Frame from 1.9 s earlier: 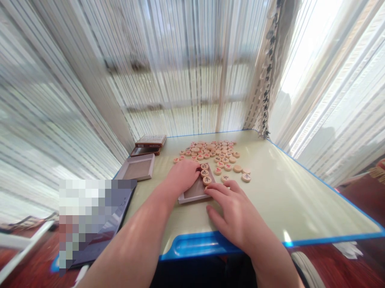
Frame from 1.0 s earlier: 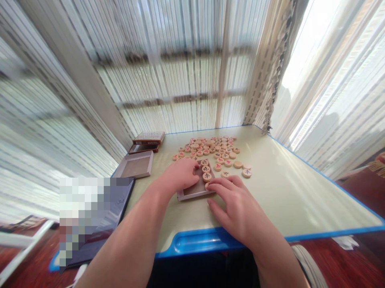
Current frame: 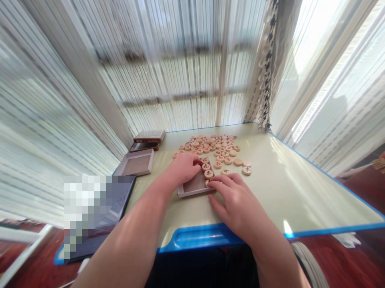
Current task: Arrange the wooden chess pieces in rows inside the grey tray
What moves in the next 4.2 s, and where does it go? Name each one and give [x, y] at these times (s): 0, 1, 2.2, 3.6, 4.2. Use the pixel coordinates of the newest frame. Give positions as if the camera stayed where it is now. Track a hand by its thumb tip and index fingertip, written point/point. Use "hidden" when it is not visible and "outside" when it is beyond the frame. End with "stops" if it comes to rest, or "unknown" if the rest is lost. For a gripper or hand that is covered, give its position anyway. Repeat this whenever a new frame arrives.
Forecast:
left hand: [198, 166]/[203, 165] [197, 167]/[199, 167] [206, 179]/[205, 179] [204, 170]/[203, 174] [204, 168]/[204, 170]

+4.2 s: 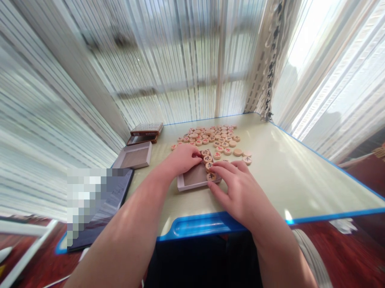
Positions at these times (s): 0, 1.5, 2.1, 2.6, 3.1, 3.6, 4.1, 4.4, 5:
round wooden chess piece with black character: [247, 160] [247, 160] [247, 160] [247, 160] [238, 155] hidden hidden hidden hidden
round wooden chess piece: [238, 152] [238, 152] [238, 152] [238, 152] [236, 156] [234, 160] [233, 163] [233, 161] [236, 157]
left hand: [203, 159]/[203, 161] [206, 177]/[201, 180] [192, 152]/[186, 152] [202, 143]/[208, 139] [207, 143]/[209, 141] [217, 154]/[218, 150] [212, 151]/[213, 150] [226, 160]/[231, 160] [220, 154]/[221, 151]
right hand: [213, 181]/[208, 169] [230, 184]/[219, 176] [230, 187]/[218, 179] [253, 159]/[249, 152] [237, 156]/[234, 151] [233, 157]/[229, 158] [232, 164]/[230, 163] [234, 158]/[230, 160] [239, 154]/[237, 151]

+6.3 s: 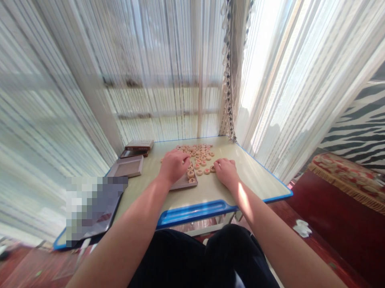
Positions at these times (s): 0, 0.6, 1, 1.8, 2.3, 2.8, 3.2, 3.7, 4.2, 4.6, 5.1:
left hand: [188, 158]/[191, 160] [188, 159]/[191, 160] [187, 155]/[187, 156] [189, 151]/[193, 149] [193, 150]/[193, 151] [194, 149]/[192, 154] [195, 151]/[193, 155] [195, 155]/[196, 156] [197, 158]/[192, 158] [194, 153]/[195, 152] [197, 153]/[197, 153]
right hand: [216, 162]/[215, 166] [219, 165]/[216, 164] [211, 153]/[208, 153] [208, 157]/[210, 158] [208, 152]/[207, 152] [205, 156]/[206, 157] [208, 154]/[205, 152] [205, 157]/[200, 156] [205, 157]/[201, 158] [206, 157]/[203, 157] [206, 156]/[204, 157]

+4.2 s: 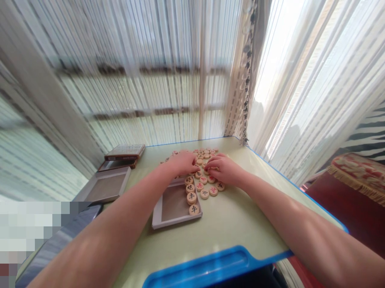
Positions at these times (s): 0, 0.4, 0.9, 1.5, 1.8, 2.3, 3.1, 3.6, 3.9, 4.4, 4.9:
left hand: [198, 169]/[192, 169] [194, 163]/[195, 161] [199, 163]/[198, 162] [200, 163]/[203, 162] [198, 167]/[206, 168] [197, 165]/[201, 164] [181, 160]/[183, 156] [179, 164]/[184, 159] [177, 167]/[181, 163] [176, 166]/[183, 165] [178, 160]/[182, 159]
right hand: [209, 169]/[204, 169] [211, 168]/[206, 168] [211, 168]/[208, 168] [218, 163]/[213, 160] [216, 165]/[212, 165] [215, 164]/[210, 165] [200, 170]/[199, 170] [205, 169]/[198, 167] [205, 169]/[198, 169] [193, 173]/[186, 170] [194, 173]/[192, 172]

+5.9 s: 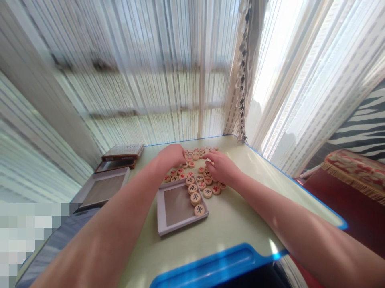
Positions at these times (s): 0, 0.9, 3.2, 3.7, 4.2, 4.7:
left hand: [183, 164]/[184, 164] [178, 159]/[182, 159] [175, 164]/[179, 165] [190, 168]/[188, 170] [183, 168]/[186, 168] [175, 166]/[183, 159]
right hand: [207, 162]/[201, 159] [208, 163]/[204, 163] [204, 169]/[206, 175] [203, 169]/[204, 176] [205, 167]/[206, 175] [203, 171]/[203, 176]

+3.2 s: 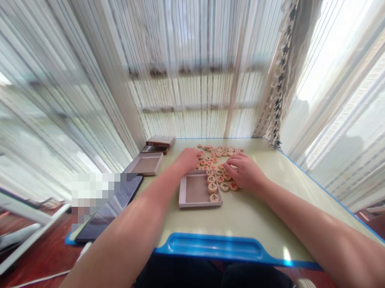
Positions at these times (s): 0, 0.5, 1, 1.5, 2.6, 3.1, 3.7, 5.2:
left hand: [200, 156]/[203, 158] [212, 161]/[211, 164] [205, 161]/[208, 162] [199, 158]/[207, 153] [182, 159]/[188, 152] [191, 158]/[200, 155] [193, 159]/[202, 156] [205, 157]/[207, 154]
right hand: [225, 164]/[226, 170] [224, 164]/[225, 171] [226, 162]/[227, 170] [224, 165]/[223, 171] [220, 159]/[219, 161] [221, 158]/[217, 155] [220, 164]/[215, 159] [224, 159]/[225, 158]

